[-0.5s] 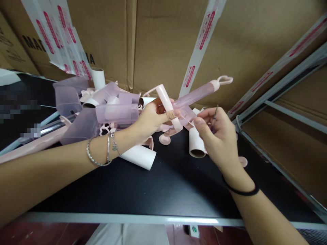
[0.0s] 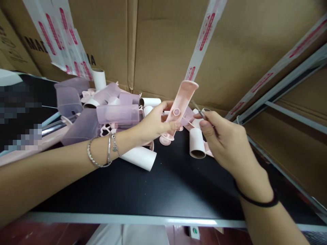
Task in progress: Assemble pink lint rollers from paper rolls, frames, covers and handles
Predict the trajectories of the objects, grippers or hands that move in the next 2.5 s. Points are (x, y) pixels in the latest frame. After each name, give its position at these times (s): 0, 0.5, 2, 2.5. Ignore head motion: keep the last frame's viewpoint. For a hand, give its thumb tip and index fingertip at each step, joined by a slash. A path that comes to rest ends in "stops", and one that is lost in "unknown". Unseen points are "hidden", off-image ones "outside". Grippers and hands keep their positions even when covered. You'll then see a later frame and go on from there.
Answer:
pink roller frame: (178, 111) (177, 114) hidden (175, 118)
thin metal tool: (200, 112) (200, 125) (192, 123) (190, 123)
left hand: (189, 124)/(178, 108) (182, 123)/(170, 119) unknown
right hand: (202, 123)/(195, 122) (205, 130)/(206, 131) (199, 124)/(198, 126) (199, 127)/(200, 131)

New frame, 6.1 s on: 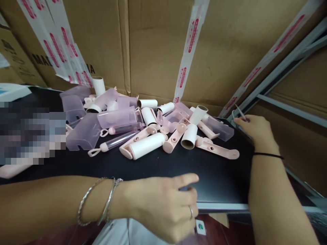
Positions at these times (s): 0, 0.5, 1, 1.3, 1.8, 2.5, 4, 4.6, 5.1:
thin metal tool: (242, 114) hidden hidden hidden (228, 155) stops
white paper roll: (147, 146) (147, 146) (147, 146) (147, 146) (151, 148) (159, 140) stops
pink roller frame: (137, 140) (137, 140) (137, 140) (137, 140) (135, 147) (129, 155) (135, 158) stops
left hand: (193, 216)/(190, 213) (160, 172)/(161, 172) (115, 110)/(131, 111) (120, 121)/(131, 121) (137, 143)/(140, 142) (133, 148)/(151, 133) stops

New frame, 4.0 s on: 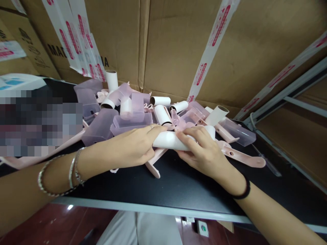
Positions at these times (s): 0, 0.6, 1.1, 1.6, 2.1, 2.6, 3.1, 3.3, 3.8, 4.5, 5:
white paper roll: (173, 140) (173, 141) (173, 142) (173, 141) (175, 142) (177, 145) (177, 146) (177, 146) (174, 144) (174, 138) (170, 127)
left hand: (150, 145)/(169, 131) (149, 145)/(167, 132) (149, 145)/(170, 132) (154, 144)/(170, 132) (153, 145)/(169, 133) (157, 145)/(168, 131) (160, 145)/(168, 134) (157, 146)/(169, 135) (149, 148)/(167, 137) (164, 150)/(168, 132) (169, 142)/(163, 126)
right hand: (179, 146)/(176, 135) (179, 147)/(176, 136) (180, 147)/(177, 138) (182, 147)/(176, 138) (181, 146)/(177, 139) (180, 149)/(177, 141) (180, 150)/(177, 142) (180, 150)/(177, 142) (181, 149)/(177, 140) (188, 143)/(180, 133) (251, 133)/(249, 134)

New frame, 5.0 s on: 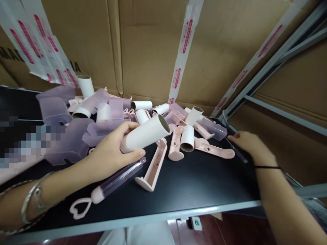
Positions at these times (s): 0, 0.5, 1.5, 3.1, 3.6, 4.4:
thin metal tool: (238, 151) (216, 107) (187, 135) (248, 144) hidden hidden
white paper roll: (146, 134) (148, 141) (159, 145) (150, 142) (152, 138) (209, 165)
pink roller frame: (154, 165) (154, 165) (154, 165) (154, 165) (154, 165) (154, 148)
left hand: (148, 149)/(142, 132) (148, 154)/(140, 136) (146, 156)/(144, 139) (143, 151)/(144, 136) (143, 151)/(140, 135) (144, 180)/(151, 172)
right hand: (222, 130)/(221, 131) (208, 108)/(206, 112) (187, 137)/(174, 133) (237, 129)/(245, 137) (200, 124)/(204, 103) (214, 165)/(200, 153)

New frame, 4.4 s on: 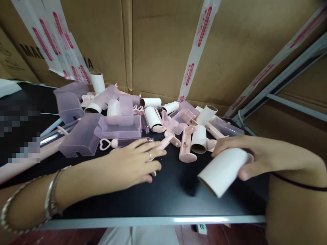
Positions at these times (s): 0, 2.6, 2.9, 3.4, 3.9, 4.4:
white paper roll: (224, 170) (198, 129) (180, 147) (168, 153) (169, 151) (173, 152)
pink roller frame: (162, 146) (165, 166) stops
round pink end cap: hidden (113, 149) (139, 138) (141, 140) (141, 142) (142, 146)
left hand: (151, 179)/(158, 171) (104, 149)/(100, 155) (140, 129)/(141, 138) (149, 124)/(160, 132) (163, 147)/(158, 140) (161, 144)/(161, 141)
right hand: (231, 171)/(213, 156) (198, 139)/(207, 126) (186, 149)/(186, 138) (176, 160)/(171, 150) (182, 150)/(170, 144) (185, 147)/(174, 144)

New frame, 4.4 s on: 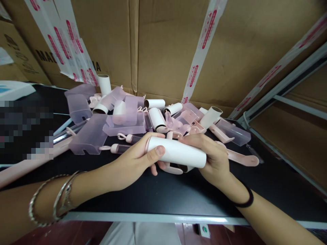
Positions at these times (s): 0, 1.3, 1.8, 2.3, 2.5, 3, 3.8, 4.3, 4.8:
white paper roll: (177, 152) (168, 144) (159, 147) (174, 155) (175, 156) (171, 158) stops
white paper roll with pink end cap: (120, 111) (120, 111) (120, 111) (120, 111) (120, 111) (119, 108) (124, 108) (139, 84) (186, 135)
left hand: (166, 144)/(166, 141) (165, 153)/(158, 138) (160, 159)/(151, 147) (162, 168)/(168, 145) (165, 174)/(174, 153) (122, 107)/(117, 105) (133, 108)/(123, 100) (137, 103)/(135, 82) (163, 144)/(177, 123)
right hand: (189, 148)/(178, 144) (213, 139)/(214, 141) unknown

